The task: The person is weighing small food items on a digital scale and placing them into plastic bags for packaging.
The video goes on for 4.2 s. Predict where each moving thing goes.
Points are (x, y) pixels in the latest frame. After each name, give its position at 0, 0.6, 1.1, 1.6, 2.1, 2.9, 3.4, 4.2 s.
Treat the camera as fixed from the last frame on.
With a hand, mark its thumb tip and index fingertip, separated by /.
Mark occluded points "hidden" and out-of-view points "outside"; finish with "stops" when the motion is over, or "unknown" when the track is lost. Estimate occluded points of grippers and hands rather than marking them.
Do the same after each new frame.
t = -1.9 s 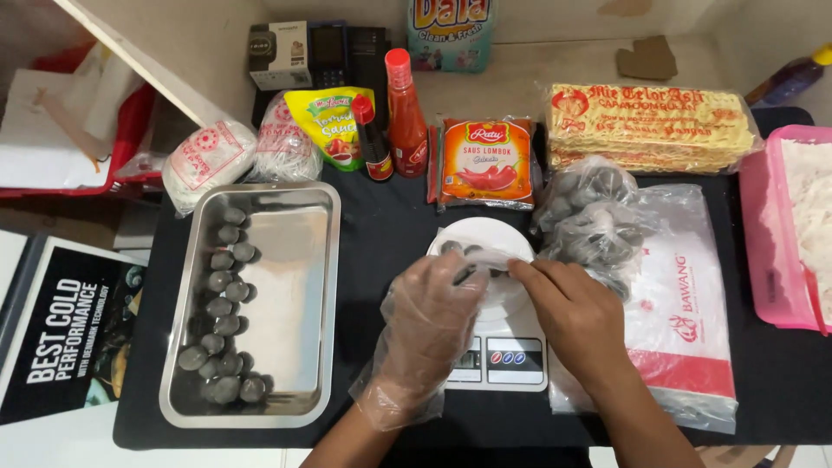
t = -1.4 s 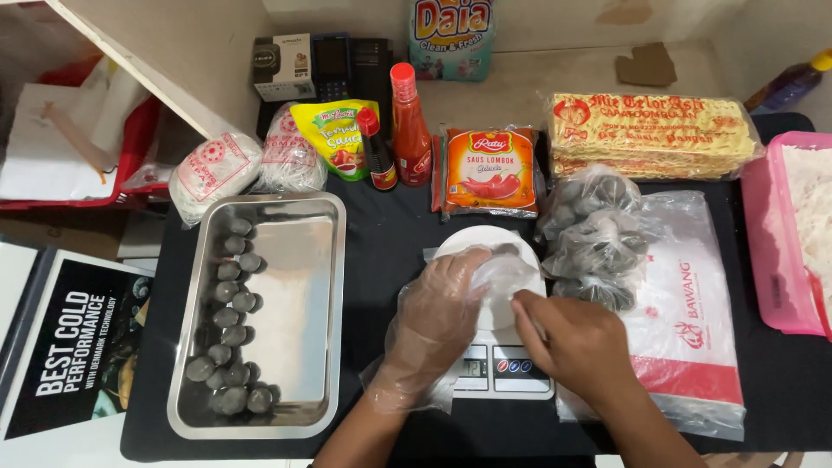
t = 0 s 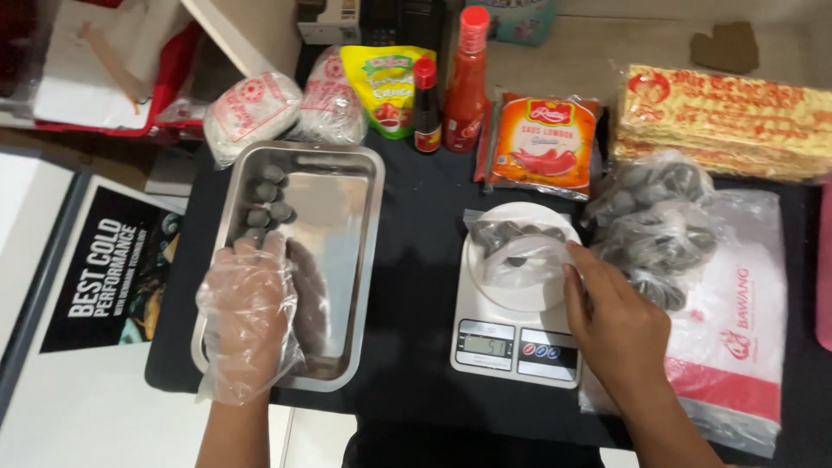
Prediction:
clear plastic bag of dark balls: (519, 255) (524, 255) (530, 246) (542, 254) (540, 260) (547, 263) (547, 258) (527, 262)
left hand: (281, 262)/(276, 237) (405, 285)/(403, 259) (528, 277)/(548, 267) (563, 271)/(547, 226) (542, 274)/(530, 262) (525, 254)/(530, 245) (526, 258)/(536, 277) (242, 295)/(276, 284)
right hand: (571, 270)/(572, 246) (572, 266)/(567, 247) (576, 269)/(568, 249) (575, 270)/(568, 250) (569, 276)/(556, 237) (579, 268)/(573, 245) (574, 275)/(573, 235) (579, 272)/(576, 243)

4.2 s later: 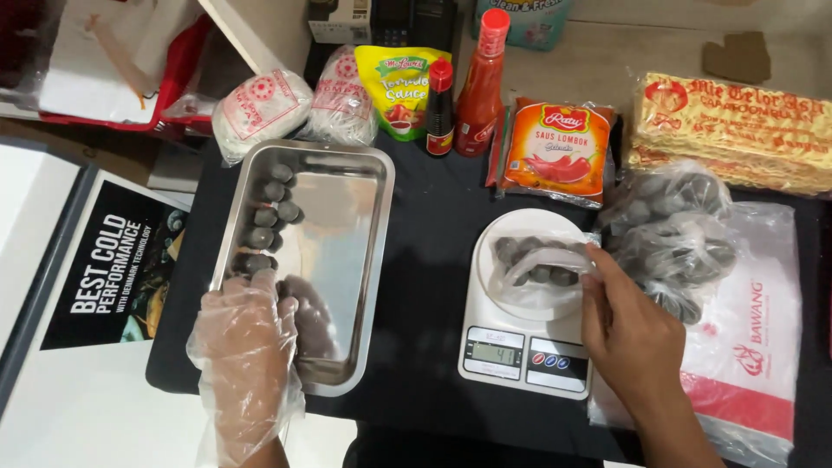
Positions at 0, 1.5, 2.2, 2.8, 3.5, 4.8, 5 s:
clear plastic bag of dark balls: (537, 269) (561, 263) (561, 264) (571, 269) (572, 275) (562, 273) (563, 274)
left hand: (246, 295)/(281, 284) (588, 277)/(597, 272) (577, 274)/(593, 277) (579, 280)/(583, 240) (570, 250)/(590, 257) (536, 256)/(542, 238) (539, 262)/(545, 242)
right hand: (590, 281)/(588, 251) (598, 297)/(602, 250) (604, 279)/(603, 264) (604, 281)/(597, 269) (583, 287)/(585, 268) (592, 274)/(592, 265) (577, 280)/(590, 265)

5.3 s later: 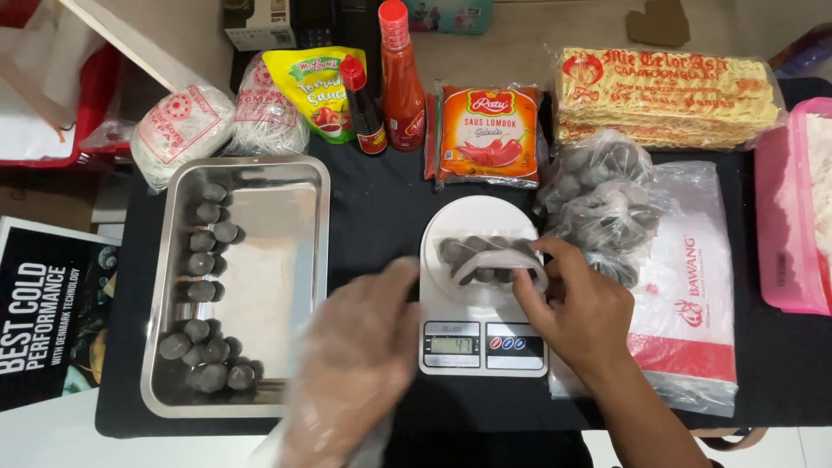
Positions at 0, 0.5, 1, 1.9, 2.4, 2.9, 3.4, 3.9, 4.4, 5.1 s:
left hand: (415, 309)/(410, 267) (282, 348)/(264, 345) (240, 361)/(227, 359) (315, 323)/(315, 291) (499, 271)/(494, 259) (471, 257)/(486, 238) (472, 264)/(489, 235) (477, 263)/(467, 225) (431, 295)/(408, 234) (266, 341)/(254, 320)
right hand: (525, 268)/(540, 246) (530, 274)/(531, 246) (531, 261)/(529, 245) (522, 257)/(520, 243) (524, 260)/(519, 254) (531, 260)/(518, 254) (531, 255)/(524, 245) (517, 269)/(521, 235) (550, 267)/(568, 229) (578, 279)/(575, 246)

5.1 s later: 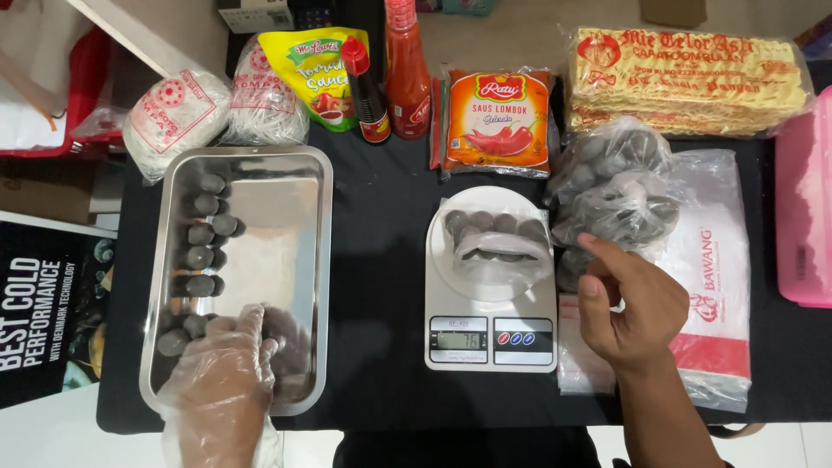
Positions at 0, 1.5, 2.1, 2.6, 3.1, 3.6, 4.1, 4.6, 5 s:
left hand: (265, 338)/(252, 316) (510, 263)/(508, 213) (496, 252)/(511, 226) (381, 279)/(359, 233) (259, 349)/(222, 326) (266, 358)/(252, 343) (511, 316)/(530, 280) (519, 283)/(527, 272) (516, 276)/(516, 266)
right hand: (590, 277)/(587, 241) (540, 248)/(523, 241) (532, 250)/(523, 235) (590, 258)/(584, 238) (614, 248)/(601, 234) (579, 253)/(564, 245) (541, 250)/(537, 231) (560, 251)/(533, 229) (562, 247)/(535, 224)

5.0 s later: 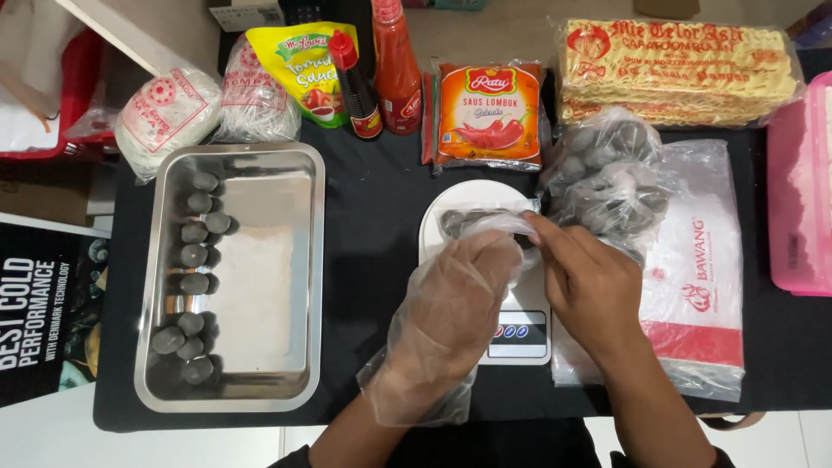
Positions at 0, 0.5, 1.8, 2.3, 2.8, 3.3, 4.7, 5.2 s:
clear plastic bag of dark balls: (489, 231) (496, 232) (509, 244) (517, 243) (501, 245) (491, 258) (483, 252) (483, 252)
left hand: (509, 268)/(509, 258) (524, 244)/(518, 214) (509, 219)/(509, 240) (507, 224)/(508, 241) (492, 259)/(480, 221) (481, 267)/(457, 230) (130, 320)/(132, 306) (195, 243)/(206, 215)
right hand: (555, 239)/(528, 216) (550, 237)/(529, 218) (537, 242)/(523, 236) (542, 241)/(528, 236) (542, 243)/(533, 229) (530, 269)/(522, 232) (609, 244)/(593, 234) (588, 240)/(574, 231)

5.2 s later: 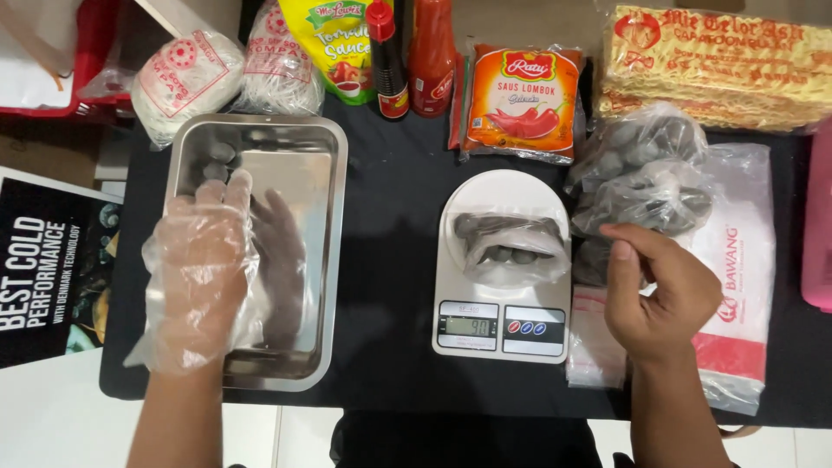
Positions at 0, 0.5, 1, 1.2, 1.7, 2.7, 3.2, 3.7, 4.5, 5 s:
clear plastic bag of dark balls: (511, 246) (506, 246) (508, 242) (510, 237) (516, 243) (520, 243) (518, 241) (514, 243) (528, 265) (528, 279)
dark gray food ball: hidden hidden hidden hidden (503, 263) (505, 261) (506, 260) (503, 261) (524, 288) (509, 294)
left hand: (213, 217)/(226, 189) (230, 206)/(230, 194) (491, 274)/(487, 270) (511, 266)/(522, 253) (508, 280)/(501, 241) (500, 247)/(497, 236) (490, 267)/(474, 219) (446, 253)/(444, 222) (505, 295)/(499, 302) (482, 288)/(502, 276)
right hand: (625, 241)/(610, 231) (545, 262)/(547, 230) (550, 261)/(542, 227) (552, 262)/(542, 228) (547, 265)/(548, 221) (560, 258)/(562, 220) (568, 254)/(597, 209) (599, 242)/(610, 215) (551, 288)/(571, 289) (568, 287)/(584, 279)

